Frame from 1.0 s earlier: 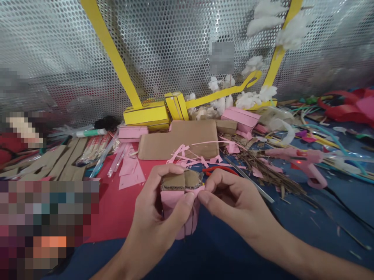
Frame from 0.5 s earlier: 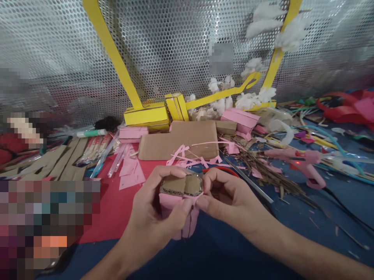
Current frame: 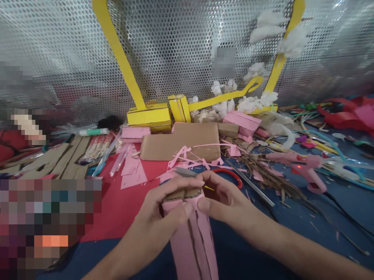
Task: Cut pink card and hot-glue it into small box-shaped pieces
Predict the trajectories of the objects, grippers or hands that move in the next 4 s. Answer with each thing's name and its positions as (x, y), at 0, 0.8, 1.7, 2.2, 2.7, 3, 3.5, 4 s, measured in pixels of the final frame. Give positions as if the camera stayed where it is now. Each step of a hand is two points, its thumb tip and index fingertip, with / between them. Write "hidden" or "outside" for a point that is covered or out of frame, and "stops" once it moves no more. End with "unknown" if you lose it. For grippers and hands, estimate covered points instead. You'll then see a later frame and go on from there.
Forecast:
pink card-covered cardboard box: (191, 232) (185, 238) (166, 219) (172, 227) (181, 235) (183, 237) stops
metal craft knife: (252, 185) hidden (257, 192) (251, 197) (216, 229) (215, 229) (211, 232) (210, 234)
left hand: (194, 202)/(202, 186) (183, 190)/(182, 183) (164, 179)/(163, 173) (167, 184)/(166, 178) (175, 191)/(173, 184) (176, 194)/(175, 186) stops
right hand: (197, 202)/(198, 190) (224, 159)/(224, 157) (244, 174)/(241, 171) (222, 173)/(208, 177) (205, 215)/(197, 216) (207, 217)/(201, 224) (207, 218)/(196, 225) (205, 220)/(197, 228)

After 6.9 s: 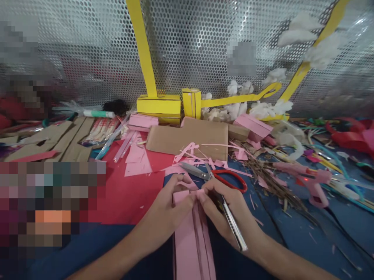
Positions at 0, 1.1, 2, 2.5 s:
pink card-covered cardboard box: (192, 237) (185, 236) (190, 245) (197, 252)
metal craft knife: (227, 212) (229, 213) (219, 224) (219, 224)
left hand: (196, 192)/(194, 187) (188, 193)/(188, 183) (199, 208)/(195, 184) (209, 227)/(201, 186)
right hand: (199, 198)/(205, 205) (202, 191)/(207, 204) (218, 191)/(204, 184) (202, 197)/(200, 196)

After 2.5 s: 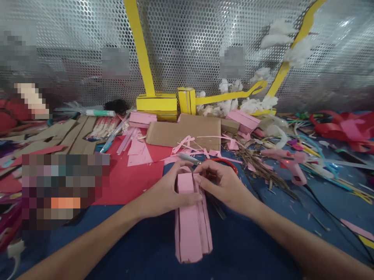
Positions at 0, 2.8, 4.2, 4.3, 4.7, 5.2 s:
pink card-covered cardboard box: (192, 217) (167, 174) (167, 175) (169, 177) stops
pink hot glue gun: (287, 159) (225, 154) (226, 158) (226, 160) stops
left hand: (202, 196)/(196, 168) (169, 159)/(170, 155) (173, 163)/(173, 160) (174, 164)/(175, 164) stops
right hand: (196, 175)/(195, 176) (214, 161)/(215, 168) (219, 169)/(212, 171) unknown

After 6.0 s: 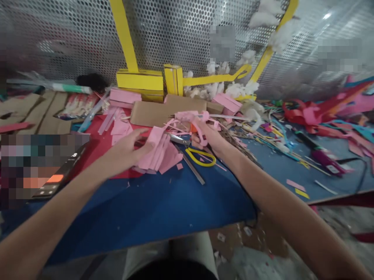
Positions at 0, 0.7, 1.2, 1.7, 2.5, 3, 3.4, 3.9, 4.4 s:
pink hot glue gun: (195, 118) (211, 97) (207, 98) (197, 107) (201, 120) (203, 124) (196, 116) (201, 123) (201, 131)
left hand: (157, 141)/(152, 130) outside outside/(342, 274) unknown
right hand: (196, 116)/(191, 132) (217, 94)/(210, 106) (215, 97)/(212, 111) (205, 101)/(201, 117) (197, 109)/(198, 128) (204, 126)/(194, 141) (195, 120)/(187, 136) (197, 126)/(200, 145) (195, 138)/(192, 146)

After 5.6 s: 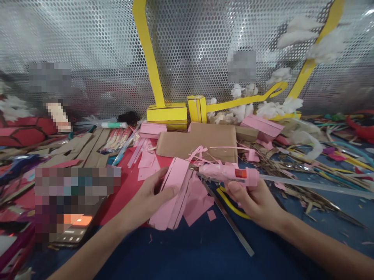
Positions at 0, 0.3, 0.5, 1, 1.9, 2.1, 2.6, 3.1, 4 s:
left hand: (178, 185)/(176, 169) (177, 184)/(174, 168) (178, 183)/(176, 169) (178, 182)/(176, 168) (178, 183)/(175, 166) (178, 182)/(174, 167) (170, 181)/(167, 170) stops

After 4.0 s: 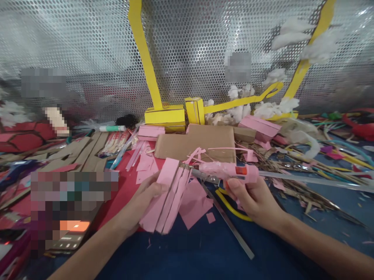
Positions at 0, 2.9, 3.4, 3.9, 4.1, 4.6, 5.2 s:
pink card-covered cardboard box: (165, 196) hidden hidden (165, 191) (165, 191) (168, 191) (174, 207)
pink hot glue gun: (234, 171) (353, 176) (356, 177) (345, 179) stops
right hand: (228, 179)/(235, 197) (333, 176)/(342, 197) (346, 184)/(355, 194) (343, 252)/(338, 249) (226, 189)/(216, 192) (212, 203)/(211, 204) (215, 189)/(217, 194)

